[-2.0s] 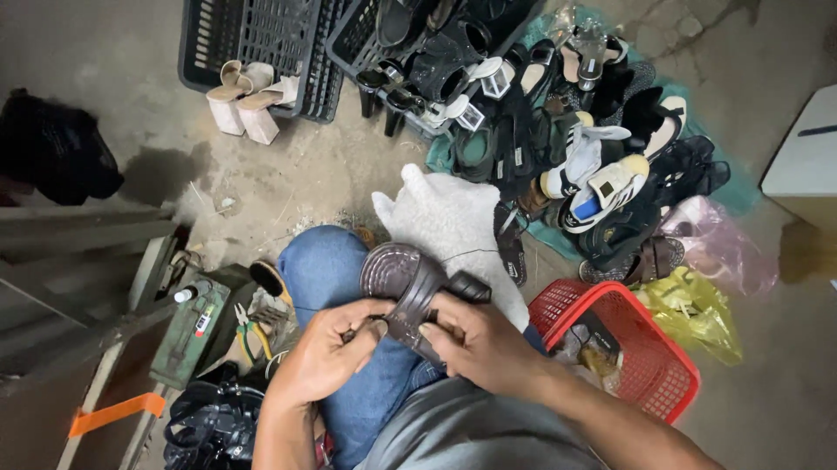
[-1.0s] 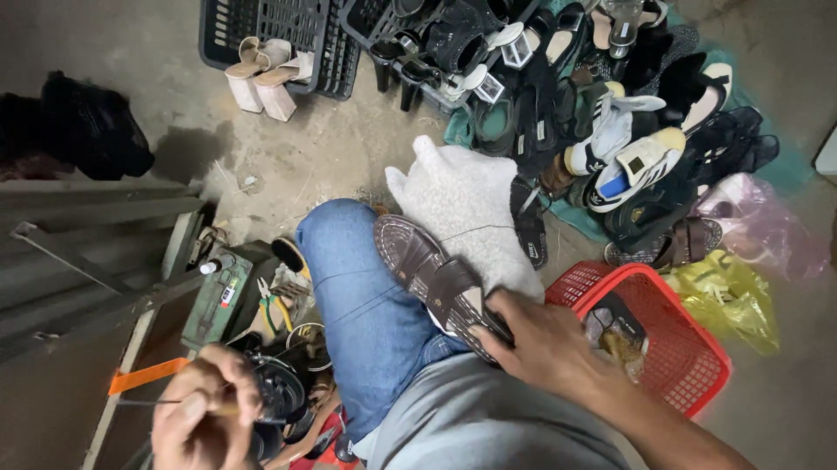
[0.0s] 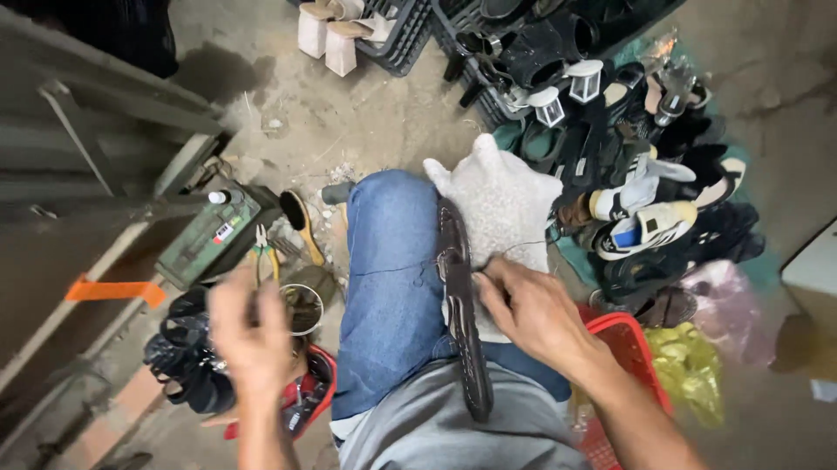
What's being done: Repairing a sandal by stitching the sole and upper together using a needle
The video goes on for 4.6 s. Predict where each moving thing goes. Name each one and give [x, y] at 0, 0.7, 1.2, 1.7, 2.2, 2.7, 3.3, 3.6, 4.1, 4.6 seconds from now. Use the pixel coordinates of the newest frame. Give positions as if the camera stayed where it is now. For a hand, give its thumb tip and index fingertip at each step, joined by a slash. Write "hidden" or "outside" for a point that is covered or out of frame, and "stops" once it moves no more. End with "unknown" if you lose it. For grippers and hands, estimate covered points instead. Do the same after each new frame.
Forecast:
brown Nike sandal: [460, 307] [465, 304] [468, 309] [472, 309] [544, 287] [550, 285] [560, 282] [575, 266] stops
stitching awl needle: [255, 311] [423, 296] [441, 304] [432, 301] [479, 301] [450, 281] [475, 260] [486, 254] [503, 253] [508, 254]
black thread: [390, 269] [333, 276] [362, 279] [373, 278] stops
left hand: [266, 289]/[257, 268] [433, 296]/[452, 269] [446, 301]/[462, 272] [448, 294]/[461, 268] [484, 297]/[492, 253] [458, 304]/[460, 254] [464, 292]/[478, 253] [474, 287]/[485, 252] [493, 286]/[503, 248] [498, 288]/[507, 250]
right hand: [481, 283]/[495, 292] [652, 351]/[657, 374] [520, 306]/[527, 320] [495, 358]/[504, 316] [549, 326]/[543, 306] [546, 314]/[550, 305] [562, 303]/[565, 301] [581, 285]/[580, 276] stops

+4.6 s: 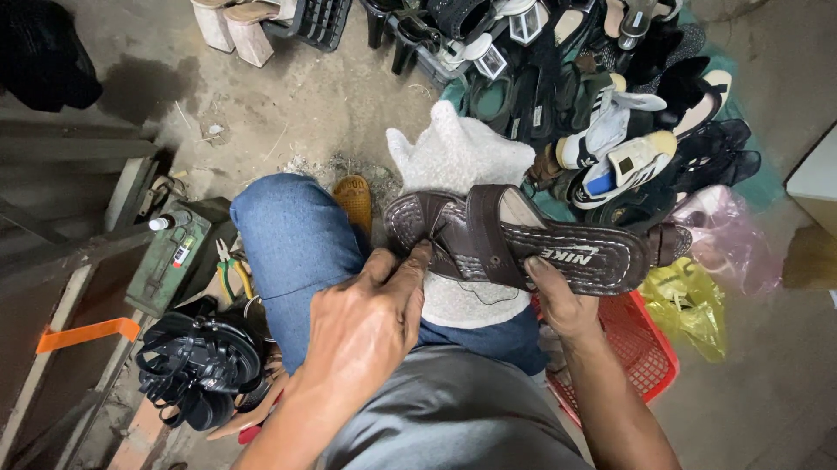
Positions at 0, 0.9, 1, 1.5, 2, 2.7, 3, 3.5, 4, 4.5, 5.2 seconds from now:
brown Nike sandal: [514, 245] [424, 309] [422, 299] [424, 289] [421, 295] [372, 327] [371, 333] [384, 325] [402, 312] [385, 323] [381, 326]
stitching awl needle: [426, 248] [367, 262] [368, 260] [374, 249] [379, 239] [325, 279] [326, 288] [343, 276] [366, 263] [355, 268] [353, 273]
black thread: [307, 290] hidden hidden hidden hidden [431, 292] [424, 284] [411, 271] [400, 254] [470, 294] hidden
left hand: [420, 287]/[425, 243] [378, 275]/[360, 293] [380, 269]/[360, 284] [396, 259]/[394, 265] [393, 260]/[408, 252] [336, 288]/[350, 277] [334, 294]/[349, 278] [348, 280]/[347, 281] [367, 273]/[357, 288] [352, 280]/[344, 288] [357, 278]/[341, 290]
right hand: [529, 263]/[530, 244] [482, 348]/[439, 279] [502, 369]/[443, 276] [509, 319]/[459, 261] [494, 308]/[450, 267] [484, 265]/[505, 290] [400, 261]/[402, 250] [434, 276]/[420, 272] [421, 278]/[400, 260] [526, 212]/[511, 210] [426, 282]/[413, 285]

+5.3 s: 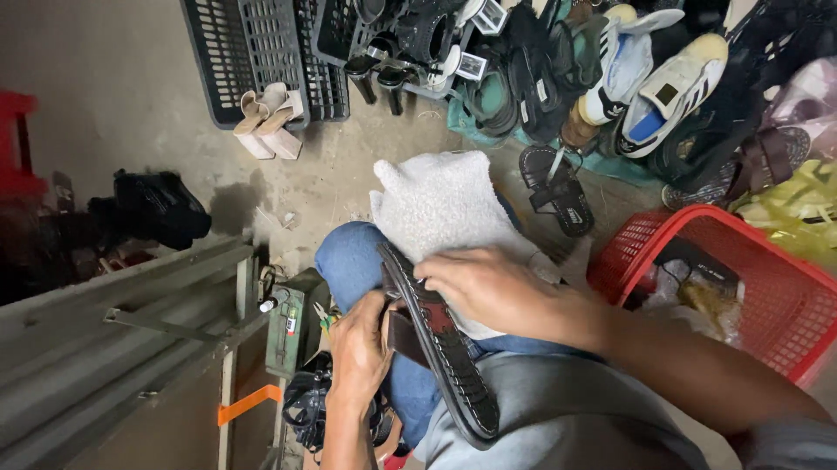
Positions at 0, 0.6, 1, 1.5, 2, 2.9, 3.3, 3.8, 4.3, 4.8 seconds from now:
brown Nike sandal: [435, 342] [433, 335] [429, 334] [430, 325] [409, 353] [423, 340] [414, 339] [417, 325] [437, 319] [439, 312]
stitching awl needle: [392, 303] [388, 299] [357, 326] [354, 342] [360, 330] [356, 322] [397, 370] [349, 343] [412, 323] [427, 328]
black thread: hidden hidden hidden [389, 317] [383, 306] [383, 300] [366, 324] [381, 299] [354, 331] [356, 332]
left hand: [395, 306]/[385, 320] [395, 300]/[385, 298] [379, 321]/[353, 329] [358, 346]/[349, 368] [361, 330]/[361, 345] [368, 309]/[377, 304] [404, 344]/[402, 374] [366, 321]/[358, 338] [415, 319]/[411, 298] [413, 319]/[406, 298]
right hand: [430, 287]/[419, 280] [460, 266]/[384, 279] [430, 285]/[381, 278] [488, 329]/[454, 322] [356, 333]/[348, 310] [365, 293]/[365, 286] [378, 291]/[353, 276] [444, 325]/[449, 316] [489, 309]/[501, 340] [491, 362]/[479, 295]

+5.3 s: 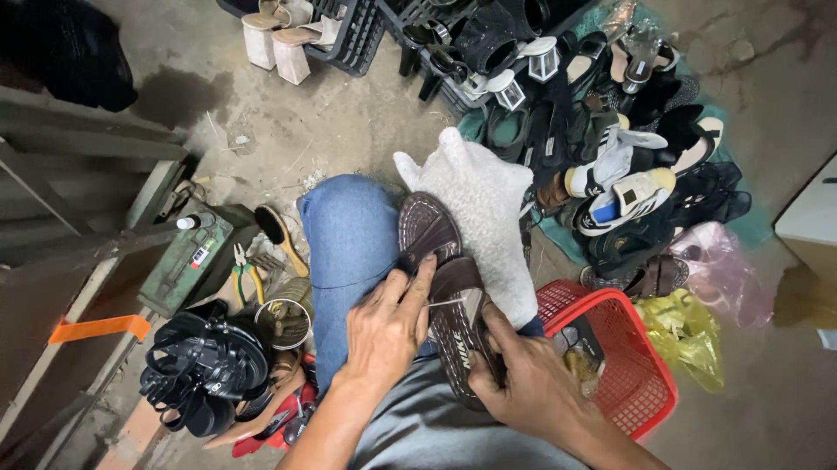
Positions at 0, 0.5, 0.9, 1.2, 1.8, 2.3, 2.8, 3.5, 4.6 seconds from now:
brown Nike sandal: [451, 295] [459, 292] [462, 290] [464, 290] [454, 292] [459, 295] [459, 295] [453, 301] [518, 272]
stitching awl needle: [439, 303] [448, 296] [445, 291] [440, 285] [176, 363] [121, 347] [417, 311] [423, 313] [459, 320]
black thread: [351, 283] [347, 282] [342, 283] [343, 284] [369, 287] [508, 287] [348, 287] [501, 284] [343, 295]
left hand: [418, 295]/[430, 257] [423, 289]/[432, 263] [428, 283]/[432, 256] [433, 277]/[435, 269] [156, 377]/[153, 391] [142, 312]/[102, 309] [410, 307]/[419, 281] [417, 304]/[437, 281] [459, 317]/[471, 278]
right hand: [475, 362]/[478, 303] [493, 355]/[494, 298] [496, 350]/[497, 299] [498, 349]/[497, 300] [489, 337]/[504, 276] [537, 314]/[540, 329] [589, 346]/[581, 374] [583, 291]/[591, 311] [530, 293]/[513, 324]

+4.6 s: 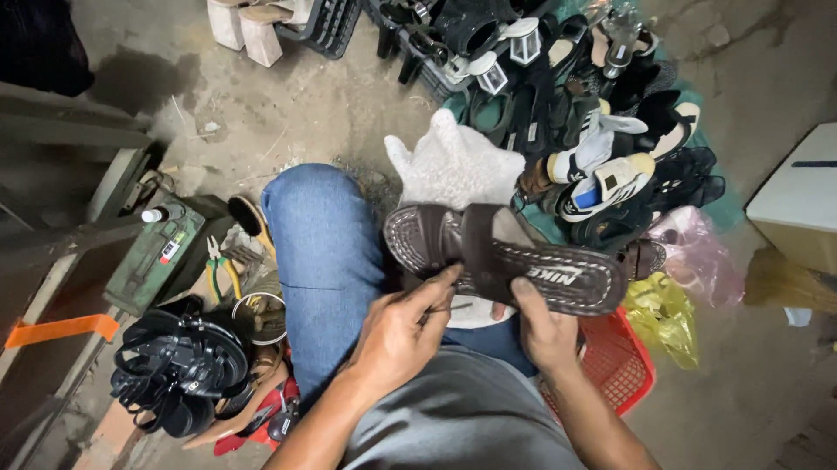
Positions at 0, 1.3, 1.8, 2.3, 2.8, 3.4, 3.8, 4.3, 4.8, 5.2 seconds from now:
brown Nike sandal: [502, 258] [523, 247] [525, 247] [502, 282] [448, 286] stops
stitching awl needle: [442, 309] [451, 265] [451, 262] [444, 256] [416, 260] [385, 264] [380, 268] [382, 258] [386, 271] [380, 265]
left hand: [442, 306]/[454, 265] [456, 300]/[462, 251] [460, 300]/[461, 248] [427, 291]/[449, 245] [400, 262]/[393, 275] [407, 260]/[398, 275] [406, 264]/[391, 282] [412, 256]/[392, 287] [410, 264]/[402, 284] [409, 261]/[408, 278]
right hand: [515, 279]/[497, 312] [537, 260]/[522, 256] [539, 260]/[535, 230] [502, 305]/[509, 256] [487, 324]/[469, 258] [505, 313]/[477, 252] [512, 331]/[478, 253] [505, 295]/[477, 252] [507, 294]/[478, 250] [512, 293]/[477, 250]

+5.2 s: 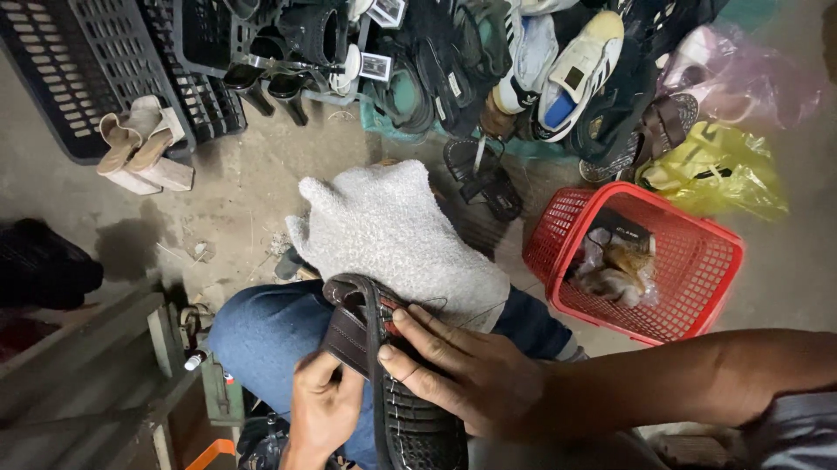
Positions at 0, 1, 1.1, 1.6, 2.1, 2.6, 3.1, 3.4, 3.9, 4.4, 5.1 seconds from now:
brown Nike sandal: [392, 372] [393, 371] [393, 370] [375, 389] [367, 411] [371, 405] [346, 415] [343, 414] [352, 411] [371, 383] [370, 384]
stitching awl needle: [336, 373] [333, 364] [337, 368] [366, 312] [343, 337] [344, 351] [326, 368] [325, 369] [337, 360] [329, 357] [319, 373]
black thread: [442, 304] [442, 304] [442, 304] [442, 304] [442, 304] [393, 282] [359, 325] [365, 323] [363, 334] hidden hidden
left hand: [364, 350]/[372, 365] [366, 350]/[374, 357] [367, 350]/[372, 355] [338, 365]/[334, 381] [321, 394]/[320, 396] [320, 397]/[327, 368] [313, 409]/[316, 380] [299, 403]/[307, 405] [320, 399]/[330, 364] [339, 365]/[324, 356] [326, 369]/[327, 365]
right hand: [436, 388]/[386, 353] [433, 387]/[387, 353] [435, 386]/[388, 352] [408, 407]/[362, 382] [395, 422]/[354, 411] [464, 242]/[476, 226] [337, 401]/[331, 387] [317, 427]/[314, 422] [346, 366]/[337, 358] [374, 317]/[296, 345] [323, 342]/[312, 357]

